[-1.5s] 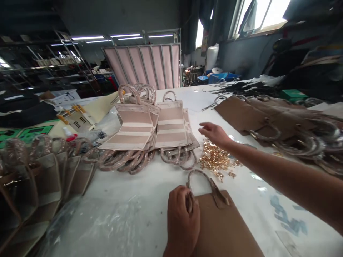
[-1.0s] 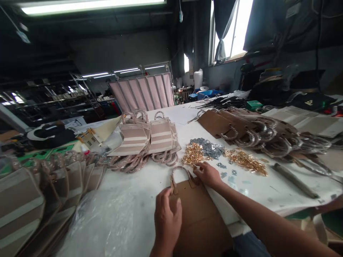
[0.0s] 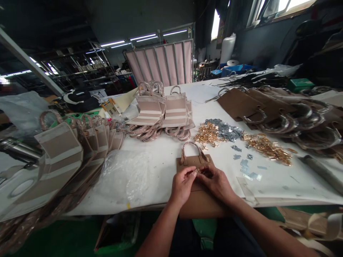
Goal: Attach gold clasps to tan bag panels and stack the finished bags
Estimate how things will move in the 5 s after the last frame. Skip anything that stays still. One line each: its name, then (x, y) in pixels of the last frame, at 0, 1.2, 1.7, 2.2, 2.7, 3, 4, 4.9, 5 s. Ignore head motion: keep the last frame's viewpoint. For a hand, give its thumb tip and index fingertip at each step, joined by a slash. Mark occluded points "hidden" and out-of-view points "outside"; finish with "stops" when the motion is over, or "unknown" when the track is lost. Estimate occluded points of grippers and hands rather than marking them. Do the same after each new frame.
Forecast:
gold twist-lock clasp: (198, 171) hidden hidden hidden (198, 172) (197, 172) (205, 165) hidden hidden

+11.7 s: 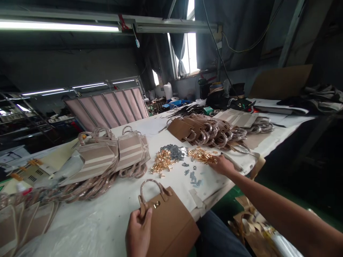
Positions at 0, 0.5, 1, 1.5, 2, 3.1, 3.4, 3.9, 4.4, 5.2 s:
tan bag panel with handles and striped backing: (169, 225) (168, 228) (166, 231) (164, 233) (155, 248) (157, 241) (155, 243) (156, 243) stops
gold twist-lock clasp: (156, 205) (156, 207) (155, 208) (154, 209) (147, 216) (145, 221) (144, 220) (146, 219) (147, 219) hidden
small gold strap fitting: hidden hidden (213, 171) (213, 170) (143, 229) (138, 230) (135, 231) hidden hidden (138, 231)
right hand: (210, 163)/(213, 158) (215, 167)/(213, 164) (215, 171)/(214, 171) (211, 170)/(213, 169) (145, 230)/(150, 232) (135, 235)/(141, 238) (135, 236)/(136, 229) (136, 236)/(135, 237) (137, 236)/(137, 238) (137, 236)/(139, 230)

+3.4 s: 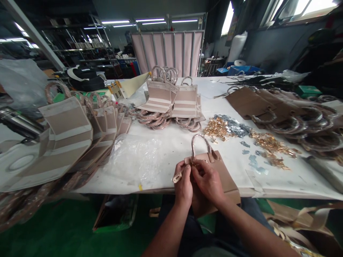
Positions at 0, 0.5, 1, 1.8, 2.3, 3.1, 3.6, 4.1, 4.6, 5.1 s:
gold twist-lock clasp: (204, 161) (205, 161) (205, 162) hidden hidden (204, 156) (211, 158) (207, 159) (204, 159) hidden
small gold strap fitting: hidden hidden hidden hidden hidden hidden hidden (229, 161) (214, 162) (218, 158)
left hand: (189, 165)/(188, 162) (186, 163)/(187, 163) (186, 163)/(187, 163) (185, 164)/(187, 164) (187, 162)/(189, 163) (194, 157)/(185, 152) (206, 153)/(206, 149) (214, 154)/(214, 155) (227, 155)/(224, 151) (210, 162)/(207, 155)
right hand: (194, 167)/(192, 163) (193, 168)/(191, 168) (193, 168)/(191, 169) (193, 168)/(194, 165) (192, 164)/(190, 164) (259, 164)/(254, 163) (284, 167)/(283, 168) (232, 163)/(227, 163) (218, 164)/(211, 160) (222, 157)/(217, 156)

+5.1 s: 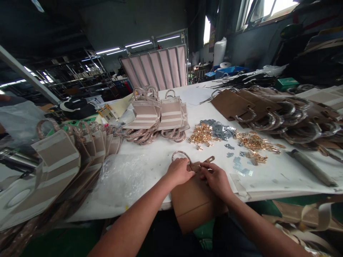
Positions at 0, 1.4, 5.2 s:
tan bag panel with handles and striped backing: (195, 197) (202, 205) (170, 116)
left hand: (193, 173)/(190, 167) (202, 177)/(202, 176) unknown
right hand: (202, 167)/(200, 166) (211, 177)/(205, 174) (174, 112)/(175, 111)

